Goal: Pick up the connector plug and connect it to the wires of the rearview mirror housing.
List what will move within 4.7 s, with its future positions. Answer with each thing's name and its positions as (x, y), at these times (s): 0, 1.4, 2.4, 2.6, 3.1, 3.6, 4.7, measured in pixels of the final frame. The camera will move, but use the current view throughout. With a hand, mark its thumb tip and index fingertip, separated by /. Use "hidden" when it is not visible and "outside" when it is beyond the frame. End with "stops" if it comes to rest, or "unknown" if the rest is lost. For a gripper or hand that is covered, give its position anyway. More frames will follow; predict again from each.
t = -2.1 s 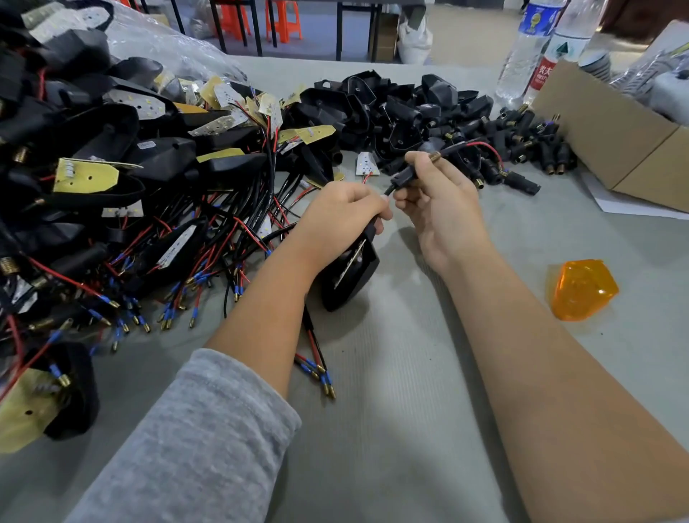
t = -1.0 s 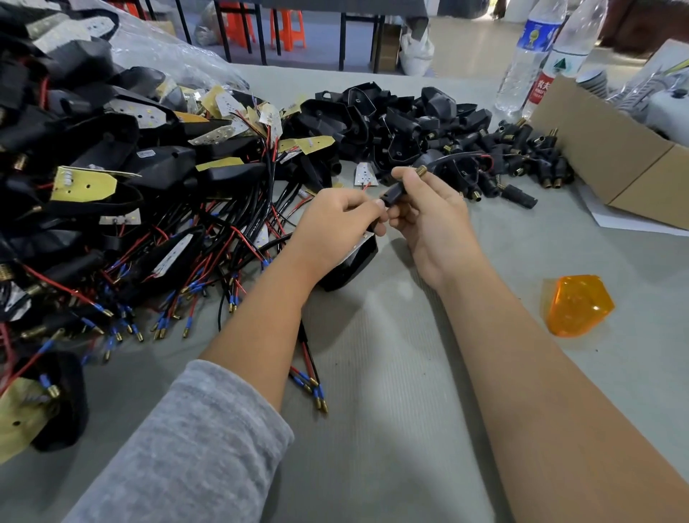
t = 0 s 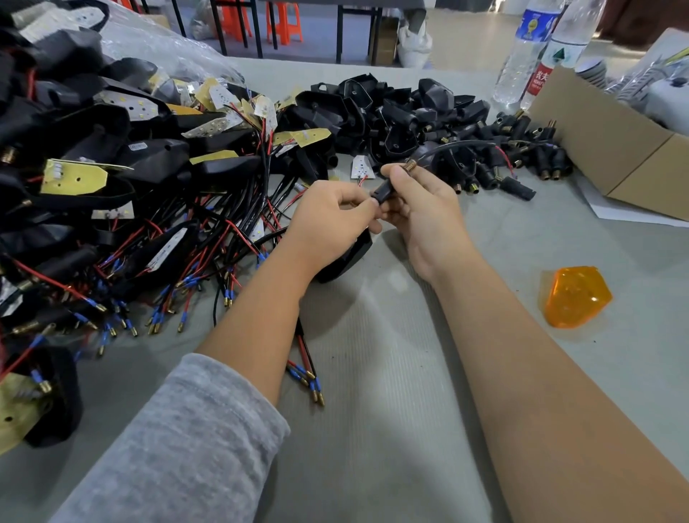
black mirror housing with wired LED board: (344, 254) (346, 201) (340, 203) (337, 203) (338, 200) (334, 185) (286, 163)
black cylindrical connector plug: (384, 191) hidden hidden hidden hidden (393, 190) (361, 175)
left hand: (370, 203)/(384, 216) (354, 204)/(356, 170) (330, 167)/(358, 188) (328, 170)/(355, 185) (343, 177)/(353, 189) (326, 185)/(336, 166) (268, 153)/(276, 159)
right hand: (390, 172)/(380, 175) (368, 196)/(373, 197) (346, 206)/(344, 198) (353, 196)/(350, 198) (352, 191)/(348, 199) (406, 201)/(400, 154) (394, 197)/(377, 187)

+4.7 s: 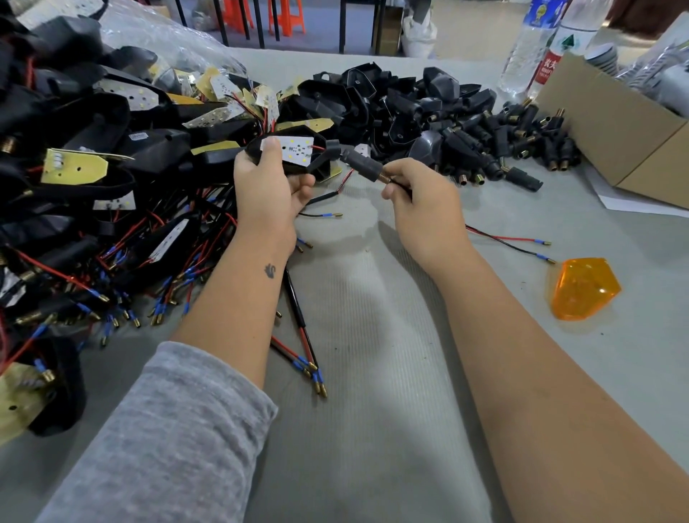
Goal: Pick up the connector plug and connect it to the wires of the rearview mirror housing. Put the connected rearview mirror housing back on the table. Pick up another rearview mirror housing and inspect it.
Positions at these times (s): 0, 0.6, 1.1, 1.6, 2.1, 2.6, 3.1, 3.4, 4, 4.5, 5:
black mirror housing with wired LED board: (289, 153) (281, 149) (279, 147) (160, 56) outside outside outside hidden hidden hidden hidden
black cylindrical connector plug: (364, 165) (354, 167) (352, 172) (250, 133) outside hidden hidden hidden hidden hidden hidden
white and yellow LED board with wires: (363, 151) (363, 151) (363, 151) (363, 151) (363, 151) (363, 151) (363, 151) (363, 151) (458, 141) (452, 135) (446, 130)
left hand: (270, 143)/(278, 149) (285, 153)/(281, 153) (295, 158)/(293, 147) (177, 77)/(176, 74) outside outside (329, 196)/(330, 184) (339, 187)/(335, 180) (360, 184)/(381, 180) (377, 182)/(387, 182) (383, 170)/(391, 171)
right hand: (398, 188)/(380, 177) (388, 173)/(373, 166) (390, 181)/(384, 186) (283, 163)/(286, 170) outside (71, 96)/(23, 75) (363, 195)/(345, 200) (360, 189)/(347, 199) (413, 151)/(397, 153) (414, 152)/(395, 160) (405, 145)/(384, 152)

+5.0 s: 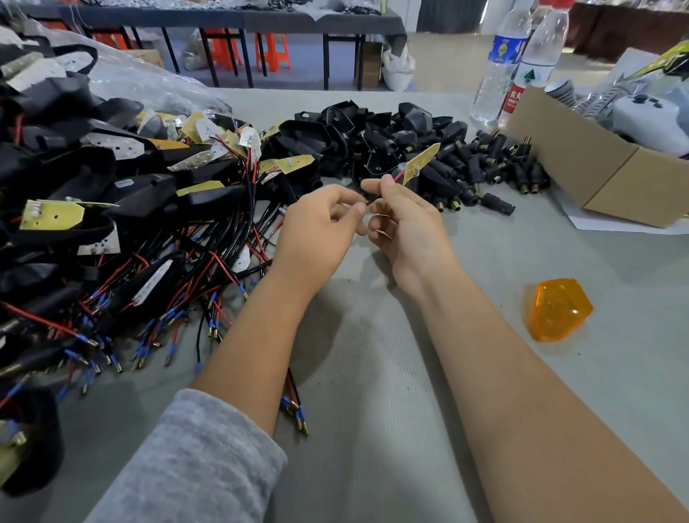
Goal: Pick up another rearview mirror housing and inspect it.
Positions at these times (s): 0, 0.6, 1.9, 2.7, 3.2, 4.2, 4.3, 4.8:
white and yellow LED board with wires: (420, 163) (410, 167) (481, 172) (564, 186) (542, 141) (541, 212) (528, 216) (505, 206)
black mirror housing shell: (399, 174) (399, 174) (399, 174) (399, 174) (399, 174) (367, 198) (363, 197) (352, 190)
left hand: (360, 205)/(368, 206) (366, 206)/(378, 219) (355, 216)/(340, 241) (344, 203)/(347, 208) (340, 221)/(337, 232) (337, 195)/(342, 236) (338, 195)/(342, 233) (352, 190)/(354, 186)
right hand: (380, 181)/(361, 188) (371, 183)/(350, 195) (427, 181)/(414, 182) (448, 172)/(431, 179) (392, 178)/(386, 188) (412, 179)/(375, 199) (422, 175)/(384, 200) (366, 201)/(363, 203)

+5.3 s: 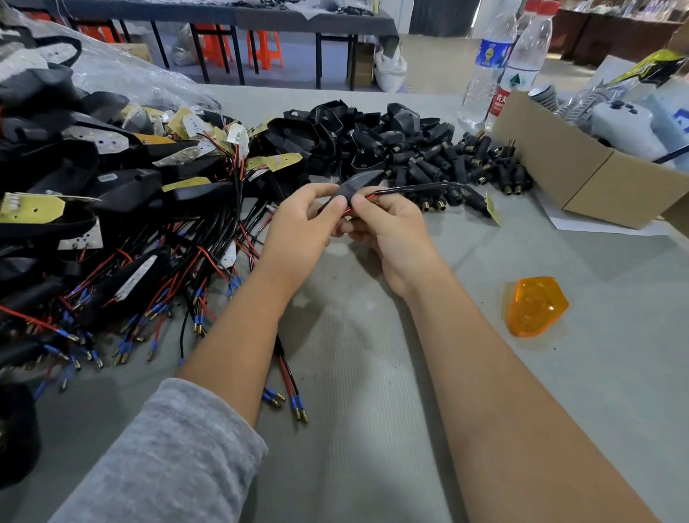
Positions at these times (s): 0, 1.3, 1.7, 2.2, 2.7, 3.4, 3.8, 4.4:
white and yellow LED board with wires: (492, 208) (535, 231) (535, 231) (530, 233) (476, 226) (449, 239) (415, 229) (368, 215)
black mirror housing shell: (353, 188) (341, 186) (345, 185) (358, 187) (320, 204) (363, 209) (338, 212) (305, 199)
left hand: (340, 197)/(343, 189) (336, 193)/(339, 185) (341, 198)/(344, 181) (345, 194)/(345, 179) (274, 170)/(302, 163) (209, 175)/(245, 166) (326, 188)/(341, 179) (269, 178)/(287, 172)
right hand: (352, 200)/(345, 203) (370, 189)/(358, 188) (373, 192)/(356, 194) (362, 186)/(357, 196) (346, 201)/(337, 217) (347, 209)/(370, 196) (329, 235)/(343, 180) (381, 205)/(379, 187)

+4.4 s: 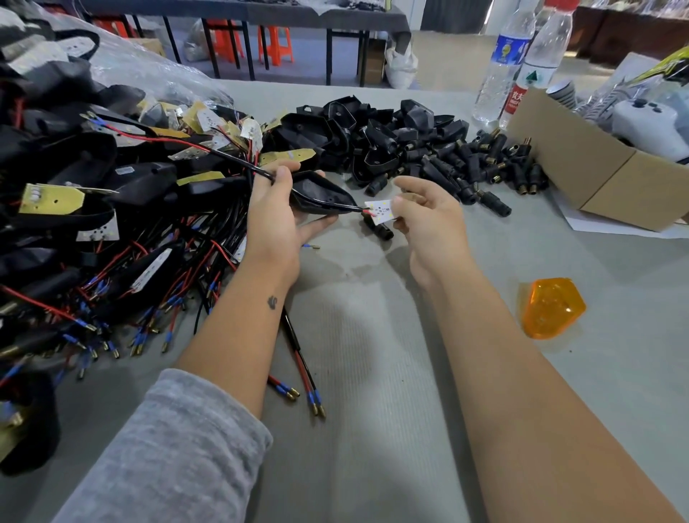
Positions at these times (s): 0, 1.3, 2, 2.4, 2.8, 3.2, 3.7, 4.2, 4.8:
white and yellow LED board with wires: (382, 211) (348, 212) (362, 293) (381, 314) (389, 340) (398, 342) (388, 361) (353, 399) (349, 437)
black mirror housing shell: (320, 194) (348, 213) (359, 295) (370, 305) (370, 333) (378, 338) (367, 359) (334, 394) (328, 438)
black cylindrical connector plug: (379, 228) (379, 228) (379, 228) (379, 228) (379, 228) (379, 228) (379, 228) (386, 203) (409, 181)
left hand: (283, 172)/(302, 167) (307, 174)/(338, 187) (384, 224)/(399, 262) (354, 205)/(369, 226) (298, 169)/(321, 169) (284, 172)/(306, 174) (301, 192)/(311, 180) (328, 195)/(337, 189) (333, 202)/(344, 203)
right hand: (395, 202)/(394, 184) (357, 199)/(383, 213) (389, 181)/(371, 181) (373, 200)/(363, 204) (334, 231)/(332, 244) (328, 238)/(330, 254) (400, 216)/(374, 191) (380, 205)/(381, 199) (399, 181)/(396, 175)

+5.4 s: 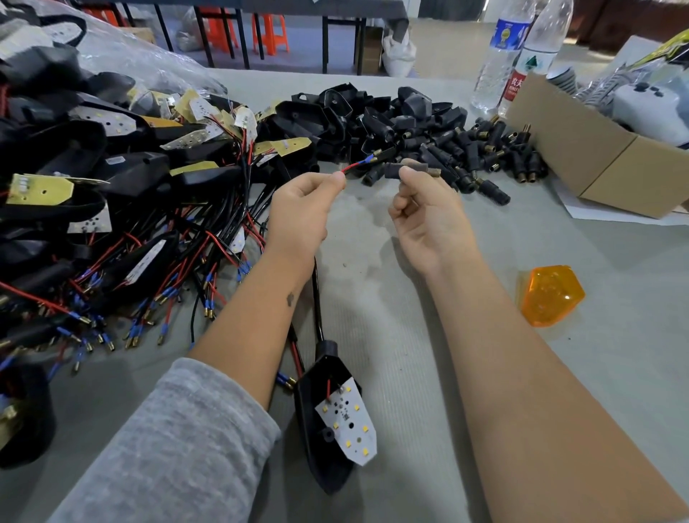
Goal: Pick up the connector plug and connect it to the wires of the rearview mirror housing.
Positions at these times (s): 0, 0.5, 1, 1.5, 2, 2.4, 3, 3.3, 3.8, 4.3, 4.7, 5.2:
white and yellow LED board with wires: (349, 422) (349, 425) (349, 425) (348, 431) (347, 435) (348, 430) (350, 403) (348, 427) (351, 406) (353, 415) stops
black mirror housing shell: (328, 421) (329, 423) (329, 424) (328, 426) (327, 433) (329, 422) (328, 407) stops
black cylindrical connector plug: (405, 171) (402, 171) (398, 174) (361, 190) (363, 200) (374, 198) (401, 188) (388, 190) (398, 187) (380, 190) (389, 186) (373, 190)
left hand: (341, 175)/(347, 189) (349, 182)/(348, 185) (347, 177)/(348, 183) (330, 192)/(337, 190) (342, 186)/(378, 181) (303, 169)/(317, 156) (353, 190)/(355, 197) (353, 185)/(355, 192) (353, 187)/(355, 192) (353, 191)/(355, 201) (338, 180)/(345, 189) (352, 191)/(359, 193)
right hand: (397, 173)/(403, 167) (403, 163)/(389, 171) (397, 170)/(393, 172) (355, 188)/(352, 186) (378, 175)/(350, 189) (394, 173)/(368, 188) (426, 176)/(395, 178) (413, 171)/(382, 178) (423, 174)/(394, 177) (405, 165)/(374, 176) (417, 167)/(383, 173) (374, 183)/(375, 174)

